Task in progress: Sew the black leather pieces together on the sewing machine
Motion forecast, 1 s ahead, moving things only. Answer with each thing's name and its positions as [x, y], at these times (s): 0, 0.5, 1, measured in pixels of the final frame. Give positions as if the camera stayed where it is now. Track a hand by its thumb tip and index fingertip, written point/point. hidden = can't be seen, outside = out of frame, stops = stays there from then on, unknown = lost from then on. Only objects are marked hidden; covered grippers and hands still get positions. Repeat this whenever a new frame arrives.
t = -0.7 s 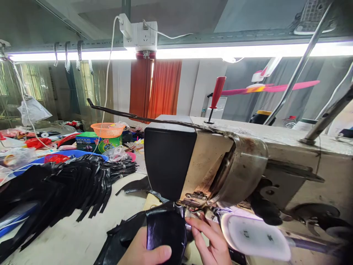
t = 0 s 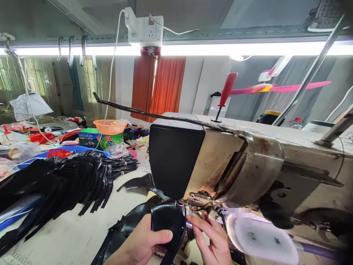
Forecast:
left hand: [177, 237]/[179, 220] [179, 229]/[179, 215] [179, 218]/[176, 221]

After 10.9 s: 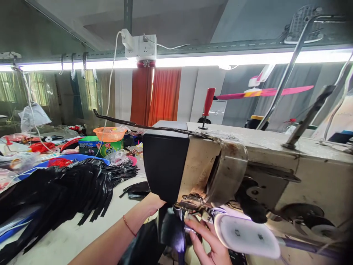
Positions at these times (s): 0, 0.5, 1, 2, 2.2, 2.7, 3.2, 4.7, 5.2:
black leather shoe upper piece: [167, 232] [172, 238] [173, 235] [172, 235] [173, 234] [170, 233] [169, 232] [162, 238] [158, 244]

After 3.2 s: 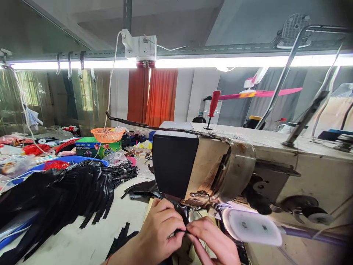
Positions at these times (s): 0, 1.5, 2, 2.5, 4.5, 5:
black leather shoe upper piece: [175, 230] [170, 236] [166, 242] [167, 247] hidden hidden
left hand: [182, 226]/[185, 231] [184, 221]/[186, 219] [183, 216]/[186, 217] [184, 218]/[187, 218] unknown

